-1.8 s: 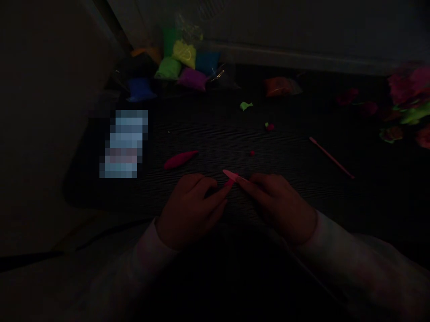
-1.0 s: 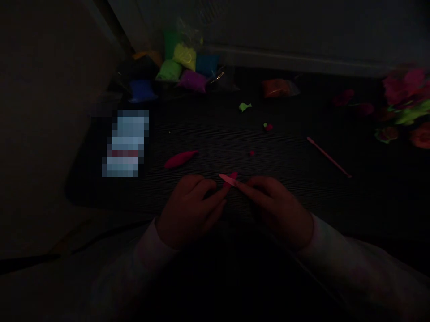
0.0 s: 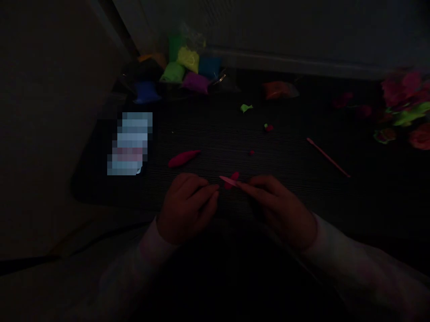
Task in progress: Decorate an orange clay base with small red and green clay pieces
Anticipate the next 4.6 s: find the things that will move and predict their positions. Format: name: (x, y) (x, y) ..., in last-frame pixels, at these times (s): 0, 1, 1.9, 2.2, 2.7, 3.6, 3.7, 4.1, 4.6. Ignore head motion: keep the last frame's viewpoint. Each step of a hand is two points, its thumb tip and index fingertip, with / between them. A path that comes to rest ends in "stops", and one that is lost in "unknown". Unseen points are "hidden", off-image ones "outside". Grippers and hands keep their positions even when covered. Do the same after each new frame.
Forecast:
pink plastic clay knife: (233, 182) (256, 170) (253, 182) (252, 181) (245, 190) (263, 180) (262, 181) (259, 187) (257, 187)
left hand: (215, 194)/(218, 189) (223, 197)/(227, 188) (234, 191)/(237, 188) (236, 195)/(240, 187) (235, 199)/(241, 186) (225, 181)/(236, 170) (225, 180)/(234, 171) (225, 180)/(225, 178) (216, 177)/(229, 171)
right hand: (256, 199)/(234, 186) (276, 189)/(259, 172) (268, 203)/(256, 182) (268, 201)/(257, 182) (260, 209)/(249, 192) (280, 201)/(269, 184) (280, 203)/(268, 186) (279, 202)/(271, 194) (274, 185)/(265, 183)

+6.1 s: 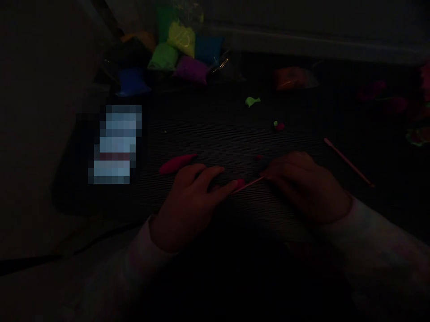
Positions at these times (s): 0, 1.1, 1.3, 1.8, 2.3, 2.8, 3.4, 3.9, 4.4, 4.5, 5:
pink plastic clay knife: (254, 182) (288, 176) (303, 180) stops
small red clay strip: (239, 183) (230, 181) (232, 179) (227, 183) (227, 183) (231, 180) (231, 177) stops
left hand: (214, 190)/(239, 182) (210, 195)/(215, 188) (215, 198)/(227, 184) (205, 193)/(216, 182) (210, 196)/(221, 182) (211, 196)/(231, 180) (210, 195)/(230, 178) (212, 195)/(233, 177) (212, 191)/(232, 176) (213, 191)/(232, 176) (209, 189)/(225, 174)
right hand: (271, 176)/(261, 177) (292, 195)/(287, 180) (252, 203)/(242, 185) (228, 217)/(217, 196) (231, 213)/(220, 193) (234, 214)/(223, 197) (233, 214)/(223, 194) (234, 214)/(225, 192) (234, 211)/(225, 192) (234, 211)/(226, 192) (236, 210)/(228, 185)

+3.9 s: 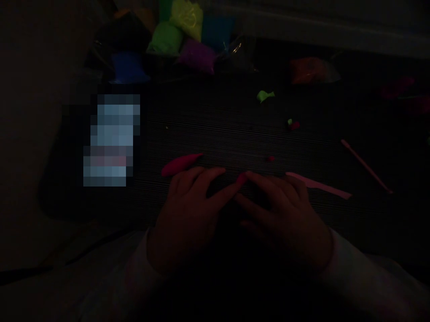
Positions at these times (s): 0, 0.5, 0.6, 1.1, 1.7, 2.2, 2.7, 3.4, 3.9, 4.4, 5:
small red clay strip: (241, 179) (242, 179) (242, 179) (242, 177) (242, 177) (244, 175) (245, 175) (244, 176) (240, 182) (241, 184) (299, 278)
left hand: (219, 199)/(242, 180) (219, 195)/(240, 179) (220, 195)/(241, 179) (215, 194)/(234, 177) (216, 194)/(231, 177) (217, 194)/(231, 178) (220, 194)/(231, 178) (221, 195)/(231, 179) (221, 196)/(231, 180) (222, 197)/(228, 192) (275, 273)/(291, 268)
right hand: (242, 220)/(233, 197) (242, 217)/(233, 196) (242, 217)/(233, 196) (244, 216)/(236, 189) (247, 212)/(239, 189) (248, 204)/(242, 180) (249, 206)/(242, 184) (252, 202)/(250, 177) (258, 203)/(250, 192) (246, 190)/(242, 183) (304, 273)/(310, 279)

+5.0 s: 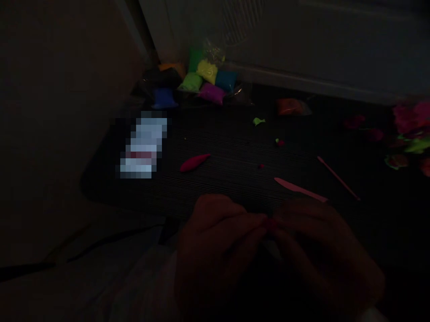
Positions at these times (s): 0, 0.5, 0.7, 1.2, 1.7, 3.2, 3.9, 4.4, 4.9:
small red clay strip: (270, 224) (267, 221) (260, 198) (258, 187) (266, 196) (269, 198) (271, 182) (267, 156) (271, 153)
tiny red clay ball: (261, 165) (261, 165) (261, 165) (269, 182) (272, 195) hidden hidden hidden hidden
left hand: (257, 227)/(267, 222) (266, 226)/(271, 219) (257, 205)/(262, 198) (254, 193)/(259, 188) (261, 202)/(267, 195) (263, 203)/(268, 197) (253, 196)/(254, 178) (236, 187)/(243, 182) (245, 144)/(248, 138)
right hand: (276, 230)/(276, 224) (284, 226)/(277, 214) (275, 177)/(271, 163) (271, 187)/(264, 181) (275, 203)/(267, 195) (274, 207)/(268, 197) (277, 188)/(272, 182) (273, 162)/(268, 158) (289, 163)/(286, 156)

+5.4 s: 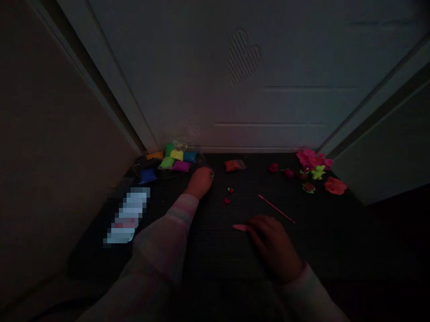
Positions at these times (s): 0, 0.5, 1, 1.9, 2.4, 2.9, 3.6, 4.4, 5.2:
light green clay lump: (212, 174) (217, 204) (228, 265) (201, 200) (201, 200) stops
left hand: (220, 175)/(218, 171) (236, 254)/(239, 265) (234, 261)/(232, 275) (202, 202)/(205, 201) (202, 203)/(204, 192) (202, 212)/(203, 203) (212, 230)/(216, 224) stops
right hand: (250, 228)/(245, 223) (245, 258)/(230, 246) (242, 257)/(236, 261) (228, 244)/(228, 247) (226, 243)/(226, 244) (233, 250)/(226, 243) (247, 263)/(237, 244) (242, 272)/(235, 245) (236, 275)/(230, 243)

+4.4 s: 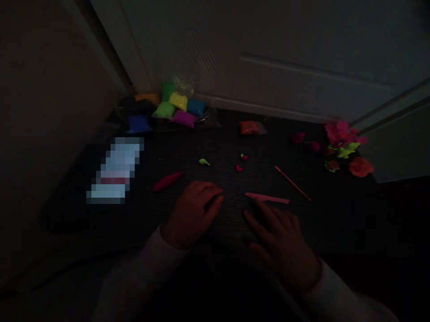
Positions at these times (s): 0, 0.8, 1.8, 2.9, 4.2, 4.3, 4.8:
left hand: (221, 197)/(224, 192) (221, 198)/(225, 193) (221, 199)/(224, 193) (222, 199)/(224, 192) (245, 220)/(251, 215) (244, 219)/(249, 209) (219, 201)/(224, 197)
right hand: (245, 239)/(240, 213) (239, 240)/(235, 211) (239, 247)/(233, 217) (236, 244)/(233, 214) (262, 235)/(239, 214) (262, 233)/(240, 214) (232, 225)/(227, 203)

